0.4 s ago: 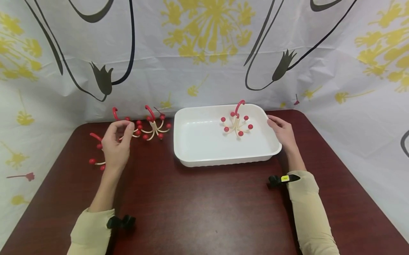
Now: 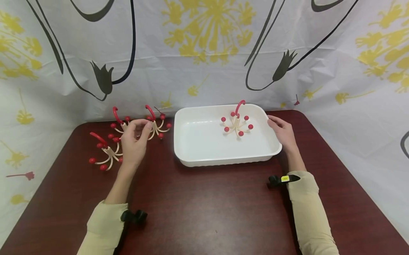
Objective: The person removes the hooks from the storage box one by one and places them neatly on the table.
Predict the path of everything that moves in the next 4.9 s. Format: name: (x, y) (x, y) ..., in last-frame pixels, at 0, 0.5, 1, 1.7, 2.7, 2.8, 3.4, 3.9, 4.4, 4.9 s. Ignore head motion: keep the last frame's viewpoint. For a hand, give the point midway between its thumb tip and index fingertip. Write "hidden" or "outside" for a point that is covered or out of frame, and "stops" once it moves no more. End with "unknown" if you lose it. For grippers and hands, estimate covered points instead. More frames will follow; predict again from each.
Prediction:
left hand: (153, 123) (173, 124) (190, 123) (204, 121) (227, 115) (228, 114) (238, 113) (243, 110) (242, 112) (239, 113)

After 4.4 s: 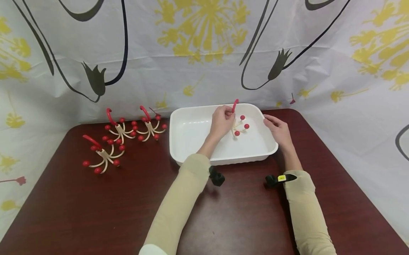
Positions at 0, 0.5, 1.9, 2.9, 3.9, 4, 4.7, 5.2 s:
red and cream multi-prong hook: (234, 122) (230, 124) (215, 116) (185, 122) (155, 132) (153, 133) (145, 139) (143, 142)
left hand: (238, 112) (235, 113) (219, 104) (186, 108) (155, 118) (152, 119) (143, 127) (140, 130)

